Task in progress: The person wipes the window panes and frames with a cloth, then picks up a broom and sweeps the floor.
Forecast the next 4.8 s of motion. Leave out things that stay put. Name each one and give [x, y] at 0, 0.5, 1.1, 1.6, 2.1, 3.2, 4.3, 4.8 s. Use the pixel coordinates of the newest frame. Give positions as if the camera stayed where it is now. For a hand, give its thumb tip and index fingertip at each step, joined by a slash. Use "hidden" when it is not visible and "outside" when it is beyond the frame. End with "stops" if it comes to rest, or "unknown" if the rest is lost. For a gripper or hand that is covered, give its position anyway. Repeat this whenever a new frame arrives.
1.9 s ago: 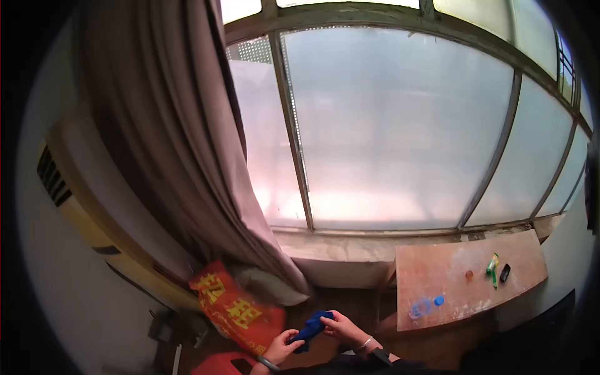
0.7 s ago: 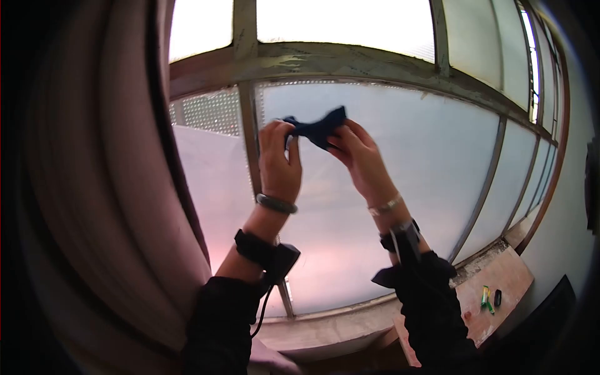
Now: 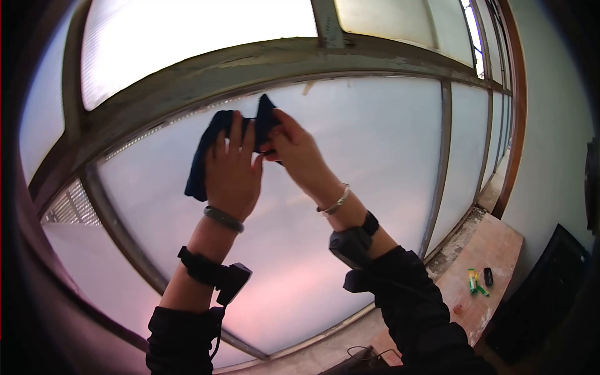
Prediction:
blue cloth: [231, 131] [390, 93] [426, 104] [418, 94] [322, 65] [383, 117] [377, 176] [230, 209]
left hand: [258, 159]/[250, 123] [406, 110]/[409, 90] [435, 122]/[438, 107] [427, 112]/[430, 100] [328, 93]/[336, 69] [384, 137]/[390, 123] [381, 188]/[390, 177] [229, 236]/[220, 217]
right hand: [275, 135]/[272, 114] [416, 96]/[410, 87] [441, 110]/[438, 101] [434, 100]/[432, 97] [344, 76]/[349, 62] [394, 132]/[401, 122] [383, 188]/[390, 182] [253, 214]/[259, 194]

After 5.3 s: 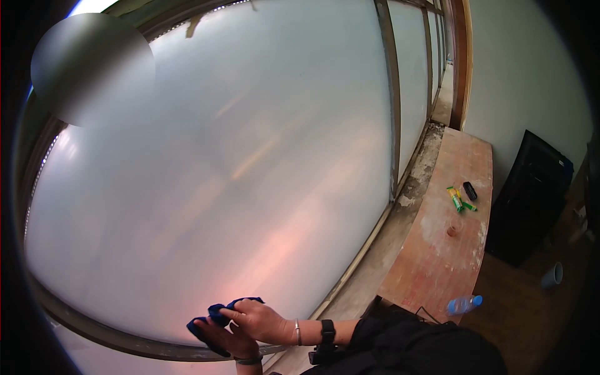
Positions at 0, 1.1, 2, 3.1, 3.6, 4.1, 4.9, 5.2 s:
blue cloth: [219, 317] [236, 106] [210, 339] [275, 317] [314, 247] [268, 298] [280, 302] [314, 262]
left hand: [230, 320]/[204, 319] [264, 115]/[261, 87] [229, 337]/[209, 331] [269, 325]/[262, 326] [327, 249]/[324, 240] [272, 308]/[269, 302] [277, 309]/[272, 306] [324, 264]/[318, 257]
right hand: [236, 323]/[222, 309] [284, 112]/[286, 87] [231, 338]/[210, 332] [291, 318]/[276, 313] [323, 250]/[324, 242] [285, 299]/[276, 286] [283, 313]/[276, 298] [318, 268]/[316, 253]

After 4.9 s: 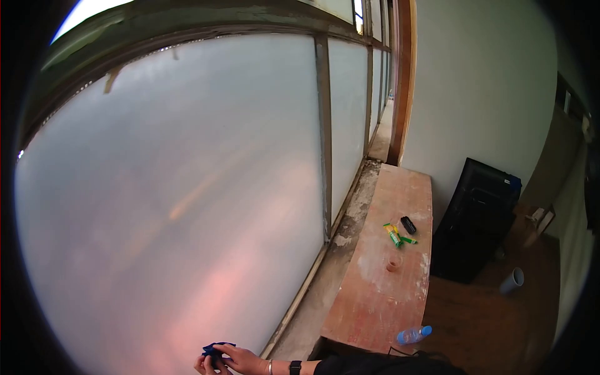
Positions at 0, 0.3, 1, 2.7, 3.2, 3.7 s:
blue cloth: [217, 352] [244, 313] [255, 297] hidden hidden hidden
left hand: [215, 358]/[210, 355] [254, 316]/[247, 308] [219, 349]/[201, 339] unknown
right hand: [221, 362]/[212, 348] [249, 318]/[246, 303] [258, 293]/[264, 283] unknown

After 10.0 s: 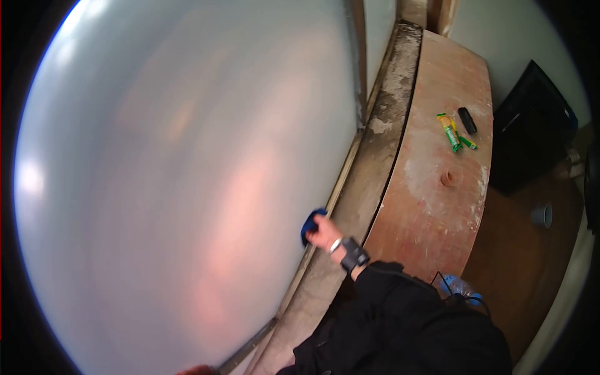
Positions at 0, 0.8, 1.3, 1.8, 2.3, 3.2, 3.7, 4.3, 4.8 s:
blue cloth: [311, 224] [282, 290] [260, 329] outside outside outside outside hidden hidden
left hand: [174, 369]/[153, 371] outside outside outside/[237, 374] outside outside outside unknown
right hand: [314, 216]/[312, 215] [280, 286]/[277, 284] [258, 325]/[255, 324] outside outside outside outside unknown

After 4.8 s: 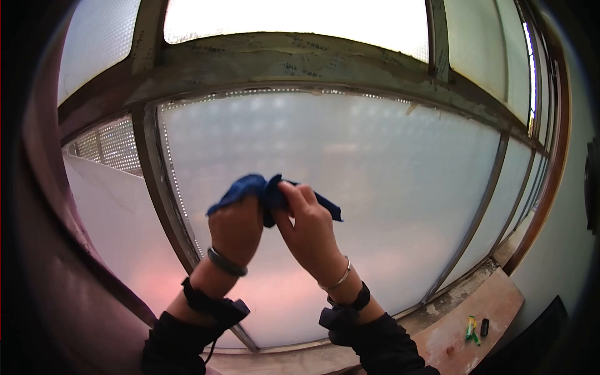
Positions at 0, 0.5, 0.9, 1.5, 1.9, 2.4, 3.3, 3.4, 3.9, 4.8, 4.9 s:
blue cloth: [266, 194] [296, 204] [423, 148] [483, 145] [487, 174] [457, 186] [216, 255] [219, 257] [372, 231] [474, 222] [471, 225]
left hand: [259, 201]/[259, 185] [295, 210]/[297, 191] [418, 165]/[424, 150] [476, 161]/[477, 153] [478, 187]/[478, 176] [445, 202]/[451, 187] [223, 258]/[218, 251] [229, 261]/[225, 256] [372, 243]/[378, 227] [467, 234]/[474, 223] [465, 237]/[471, 226]
right hand: [279, 208]/[283, 188] [315, 216]/[317, 196] [428, 165]/[433, 149] [486, 160]/[486, 152] [485, 184]/[485, 179] [451, 202]/[453, 199] [232, 271]/[223, 252] [238, 273]/[230, 255] [376, 249]/[382, 238] [465, 236]/[468, 233] [463, 238]/[466, 235]

